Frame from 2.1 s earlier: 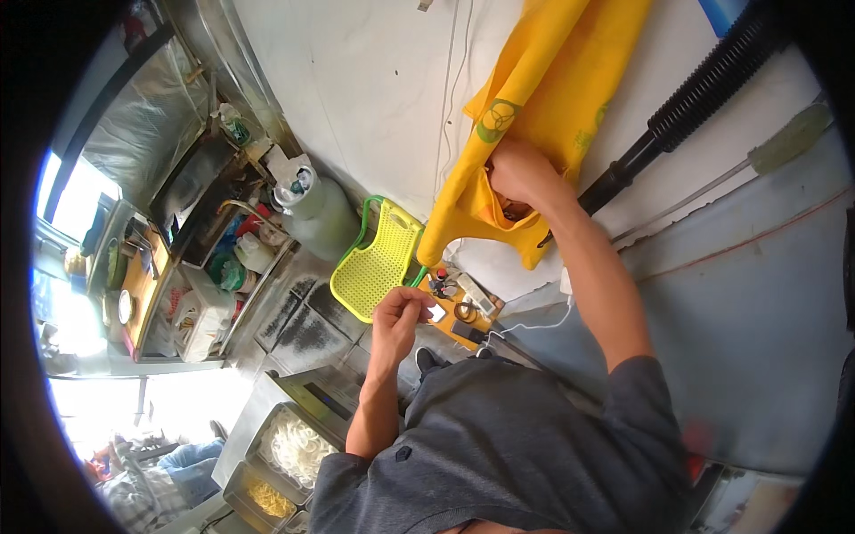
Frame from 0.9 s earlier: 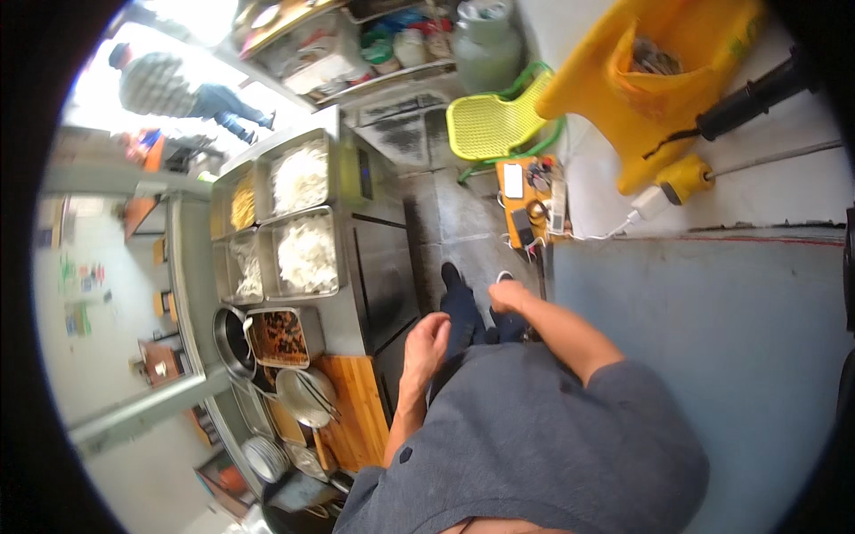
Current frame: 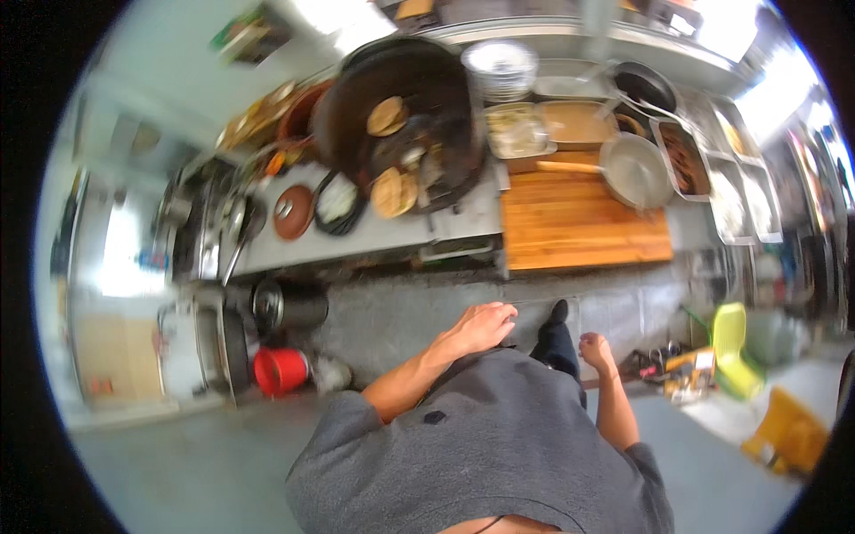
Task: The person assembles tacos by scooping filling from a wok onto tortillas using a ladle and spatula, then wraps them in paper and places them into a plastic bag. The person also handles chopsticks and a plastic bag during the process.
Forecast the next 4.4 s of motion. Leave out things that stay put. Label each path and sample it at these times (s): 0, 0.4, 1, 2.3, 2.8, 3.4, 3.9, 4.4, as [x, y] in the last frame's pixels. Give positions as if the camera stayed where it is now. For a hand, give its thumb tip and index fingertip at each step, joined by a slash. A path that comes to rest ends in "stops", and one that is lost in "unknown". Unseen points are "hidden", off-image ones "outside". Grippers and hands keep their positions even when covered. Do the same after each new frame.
metal ladle: [429, 187] [429, 187] [425, 173] [397, 175] [386, 185] [386, 183] [385, 173] [405, 173]
cleaver with black handle: hidden [428, 178] [422, 173] [436, 149] [420, 157] [418, 166] [423, 162] [441, 159]
left hand: [512, 324]/[513, 315] [416, 289]/[412, 283] [410, 185]/[420, 186] [358, 193]/[368, 180] [340, 204]/[351, 194] [340, 204]/[350, 192] [347, 194]/[351, 182] [372, 189]/[376, 178]
right hand: [583, 339]/[583, 335] [491, 258]/[491, 250] [442, 179]/[449, 191] [454, 182]/[462, 169] [442, 190]/[447, 182] [442, 191]/[447, 183] [449, 190]/[453, 182] [454, 180]/[464, 171]

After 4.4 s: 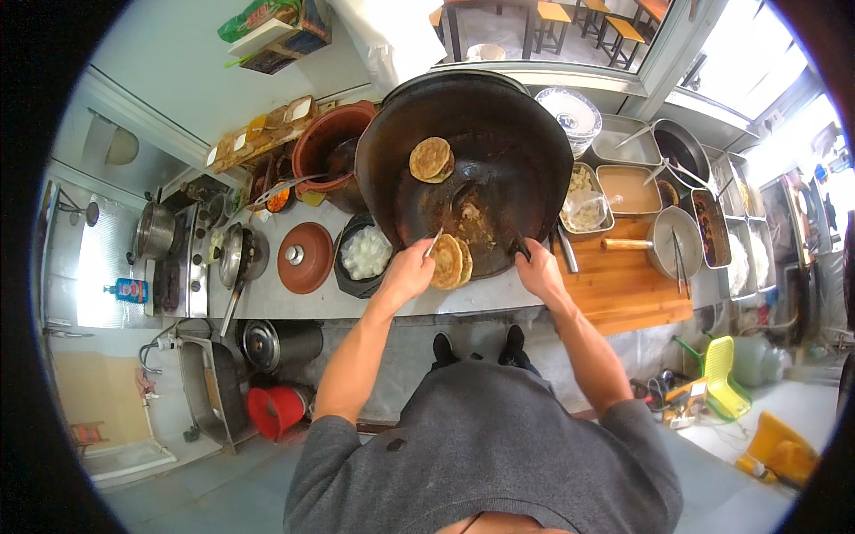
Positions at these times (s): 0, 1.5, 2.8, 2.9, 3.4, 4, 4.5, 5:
metal ladle: [444, 224] [456, 233] [447, 229] [444, 226] [467, 220] [493, 229] [483, 211] [478, 244]
left hand: [429, 257]/[429, 241] [431, 270]/[434, 254] [426, 268]/[428, 254] [425, 267]/[427, 253] [469, 259]/[470, 252] [442, 263]/[432, 252] [448, 260]/[428, 240] [430, 269]/[424, 253]
right hand: [520, 252]/[526, 239] [516, 252]/[522, 240] [512, 254]/[521, 243] [511, 255]/[520, 244] [497, 263]/[502, 252] [534, 268]/[524, 254] [501, 254]/[498, 247] [504, 280]/[491, 272]

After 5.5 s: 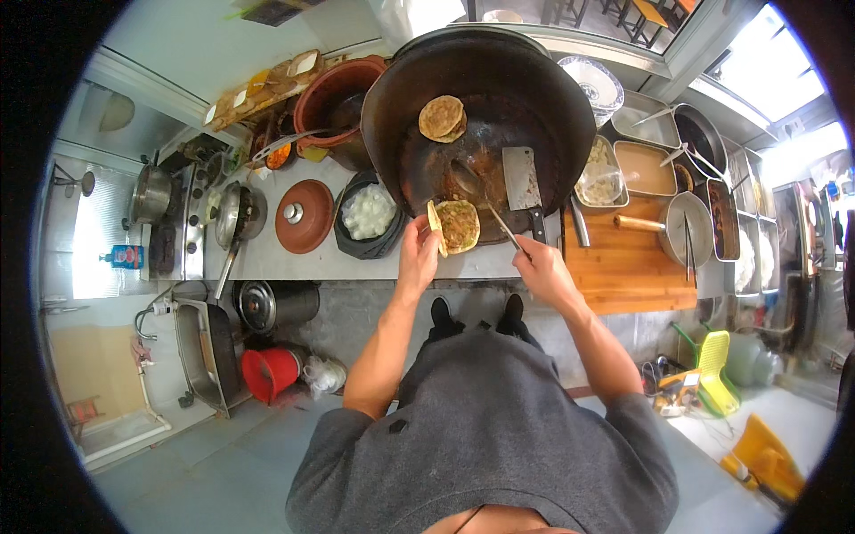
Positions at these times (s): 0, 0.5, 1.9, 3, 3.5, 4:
white paper sleeve: hidden hidden hidden outside [361, 28] [444, 250]
left hand: [436, 230]/[430, 215] [439, 230]/[432, 214] [455, 246]/[442, 233] [273, 13]/[265, 1] [314, 80]/[315, 67] [422, 226]/[437, 228]
right hand: [523, 256]/[517, 248] [516, 228]/[515, 223] [508, 252]/[507, 230] [535, 259]/[550, 234] [495, 237]/[498, 212] [475, 249]/[469, 255]

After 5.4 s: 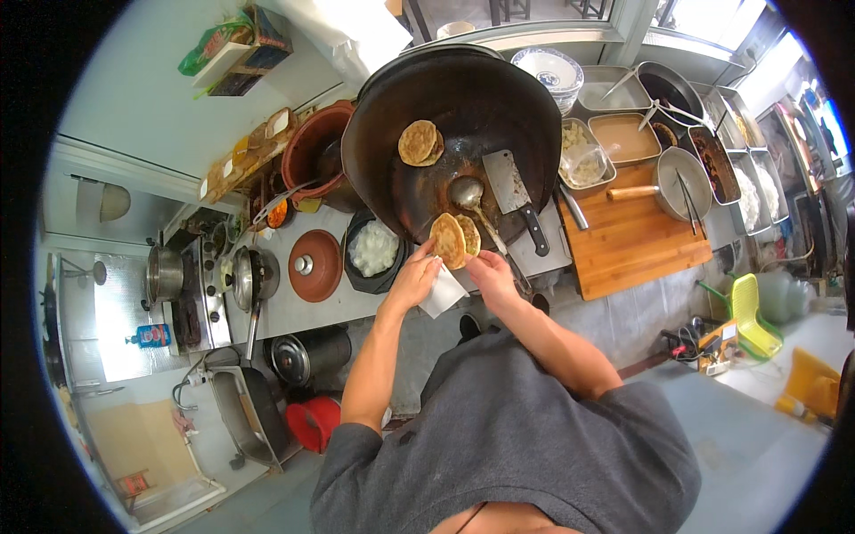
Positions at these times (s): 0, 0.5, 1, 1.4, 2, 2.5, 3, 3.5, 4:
round stuffed flatbread: [454, 240] [466, 241] [477, 228] [479, 217] [485, 239] [467, 234] [476, 229] [483, 224] [483, 224]
white paper sleeve: [440, 291] [422, 280] [457, 255] [463, 241] [465, 250] [450, 248] [462, 240] [455, 230] [455, 230]
left hand: [438, 260]/[440, 267] [394, 261]/[409, 263] [430, 232]/[450, 226] [434, 217]/[462, 204] [442, 217]/[472, 214] [426, 219]/[456, 211] [445, 211]/[444, 209] [350, 127]/[339, 115] [240, 85]/[221, 70]
right hand: [467, 256]/[472, 251] [473, 262]/[478, 244] [486, 255]/[490, 234] [491, 247]/[490, 227] [487, 232]/[483, 224] [466, 267]/[471, 255] [472, 252]/[468, 250] [495, 269]/[490, 265] [495, 268]/[492, 260]

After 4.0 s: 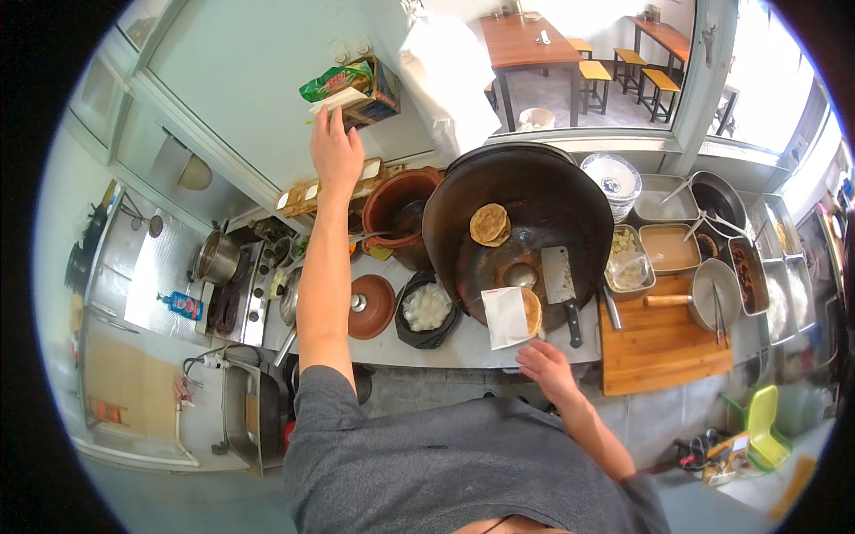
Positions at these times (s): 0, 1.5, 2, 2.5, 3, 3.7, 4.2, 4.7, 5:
round stuffed flatbread: [490, 224] [490, 224] [490, 224] [490, 224] [491, 224] [490, 222] [520, 298] [533, 299] [534, 293]
white paper sleeve: [341, 100] [494, 329] [506, 342] [488, 339] [438, 338] [435, 350] [488, 323] [502, 321] [502, 315]
left hand: [352, 129]/[338, 109] [471, 311]/[475, 316] [481, 328]/[480, 331] [461, 308]/[479, 320] [405, 325]/[421, 326] [402, 337]/[419, 334] [453, 302]/[473, 297] [471, 298]/[499, 291] [467, 295]/[498, 283]
right hand: [531, 350]/[529, 343] [520, 336]/[517, 345] [528, 338]/[533, 343] [479, 332]/[467, 326] [492, 238]/[495, 249] [488, 236]/[497, 231] [525, 318]/[535, 305] [536, 323]/[547, 307] [538, 321]/[551, 304]

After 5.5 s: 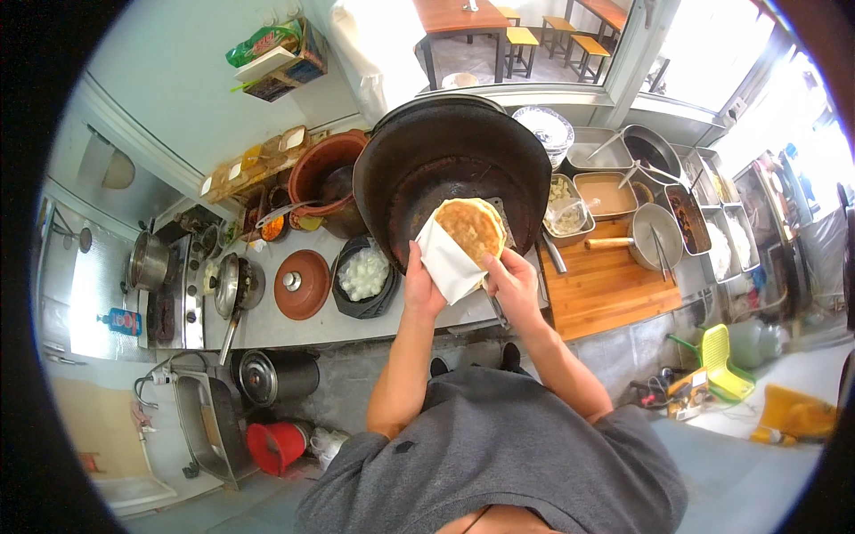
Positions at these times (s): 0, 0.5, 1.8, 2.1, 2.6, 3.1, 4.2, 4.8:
round stuffed flatbread: [469, 260] [469, 260] [469, 260] [469, 260] [467, 263] [459, 242] [366, 273] [350, 312]
round stuffed flatbread: [469, 232] [464, 228] [434, 268] [441, 271] [442, 268] [430, 246] [339, 289] [325, 328]
white paper sleeve: [450, 260] [450, 260] [450, 260] [450, 260] [459, 280] [455, 276] [376, 314] [358, 346]
white paper sleeve: [449, 263] [449, 258] [420, 284] [423, 288] [428, 286] [420, 270] [346, 315] [332, 351]
left hand: [412, 242]/[444, 226] [413, 234]/[448, 219] [408, 267]/[423, 257] [414, 278]/[420, 269] [420, 275]/[431, 267] [404, 253]/[420, 234] [330, 303]/[339, 276] [316, 332]/[324, 309]
right hand: [485, 257]/[480, 250] [482, 259]/[478, 249] [481, 272]/[474, 272] [471, 296]/[465, 300] [461, 286]/[457, 288] [463, 281]/[460, 272] [448, 112]/[436, 132] [444, 72]/[438, 83]

